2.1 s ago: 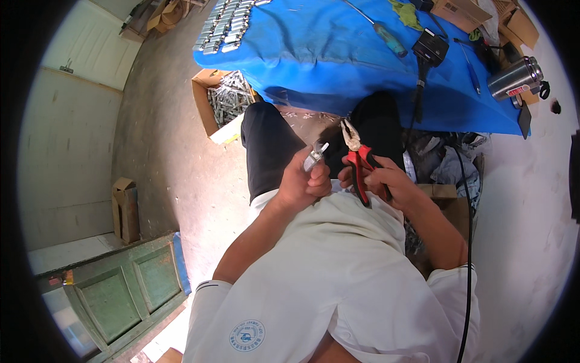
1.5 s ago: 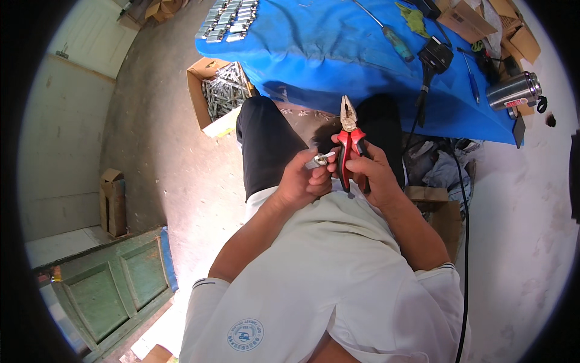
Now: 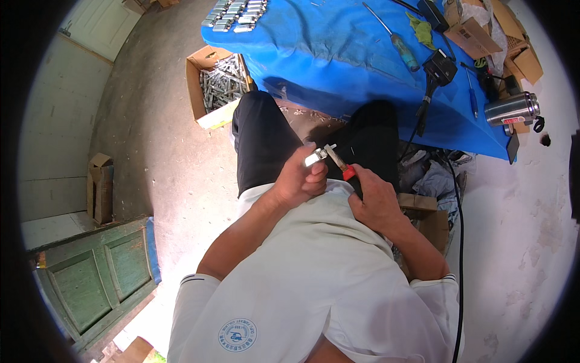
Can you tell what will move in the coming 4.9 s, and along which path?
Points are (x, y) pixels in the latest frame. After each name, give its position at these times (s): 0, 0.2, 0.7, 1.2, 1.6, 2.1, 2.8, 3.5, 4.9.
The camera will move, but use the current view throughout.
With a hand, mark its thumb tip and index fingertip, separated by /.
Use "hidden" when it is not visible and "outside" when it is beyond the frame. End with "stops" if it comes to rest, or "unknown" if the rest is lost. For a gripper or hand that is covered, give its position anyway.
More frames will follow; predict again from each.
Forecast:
pliers with red and black handles: (348, 172) (351, 170) (350, 168) (356, 158) (346, 165) (348, 172) (347, 175) (345, 174) (372, 181)
small silver metal part with pin: (316, 156) (322, 155) (322, 152) (324, 158) (318, 152) (319, 153) (317, 151) (312, 154) (328, 162)
left hand: (311, 144)/(312, 171) (313, 146)/(314, 172) (310, 142)/(306, 172) (316, 146)/(308, 177) (308, 142)/(304, 175) (309, 143)/(306, 174) (306, 144)/(305, 176) (300, 144)/(299, 177) (320, 159)/(319, 187)
right hand: (354, 195)/(355, 166) (357, 193)/(358, 166) (355, 187)/(358, 160) (360, 162)/(359, 144) (356, 187)/(352, 157) (358, 197)/(350, 173) (361, 201)/(347, 182) (354, 195)/(350, 165) (380, 207)/(365, 193)

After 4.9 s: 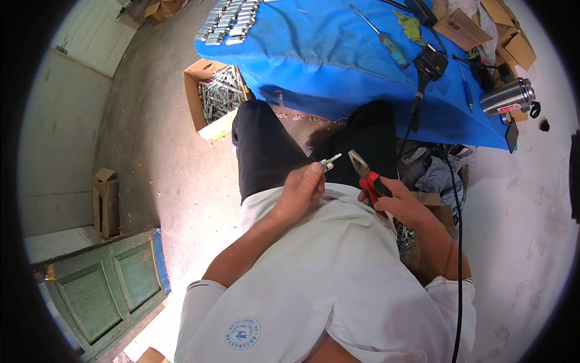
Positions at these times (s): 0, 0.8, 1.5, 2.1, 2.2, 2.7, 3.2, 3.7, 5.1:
pliers with red and black handles: (370, 181) (356, 178) (374, 172) (368, 177) (369, 178) (392, 207) (366, 168) (352, 175) (348, 174)
left hand: (316, 163)/(317, 190) (321, 170)/(317, 181) (318, 170)/(318, 179) (323, 172)/(322, 177) (324, 172)/(322, 177) (326, 172)/(323, 174) (321, 167)/(318, 169) (322, 166)/(317, 168) (326, 170)/(317, 165)
right hand: (379, 206)/(364, 193) (360, 204)/(353, 193) (375, 203)/(364, 178) (361, 192)/(356, 187) (362, 194)/(358, 189) (378, 223)/(373, 213) (368, 194)/(360, 176) (357, 197)/(361, 176) (354, 198)/(360, 182)

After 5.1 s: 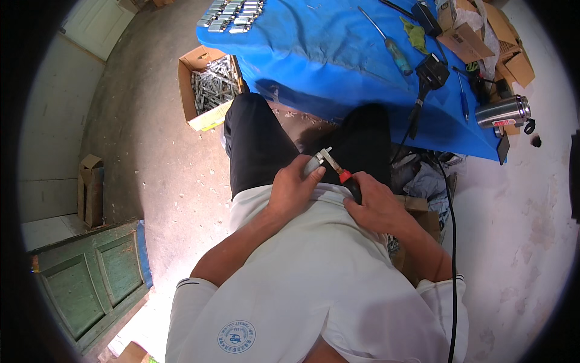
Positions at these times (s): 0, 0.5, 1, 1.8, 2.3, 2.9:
pliers with red and black handles: (344, 175) (344, 179) (351, 182) (352, 183) (354, 189) (337, 176)
small silver metal part with pin: (314, 162) (317, 167) (320, 177) (318, 181) (322, 188) (298, 163)
left hand: (322, 170)/(312, 164) (324, 173)/(310, 178) (327, 184)/(314, 191) (326, 190)/(319, 191) (333, 198)/(323, 205) (308, 172)/(294, 183)
right hand: (349, 199)/(356, 184) (352, 205)/(352, 181) (360, 202)/(355, 179) (362, 204)/(361, 184) (370, 209)/(367, 190) (355, 201)/(350, 195)

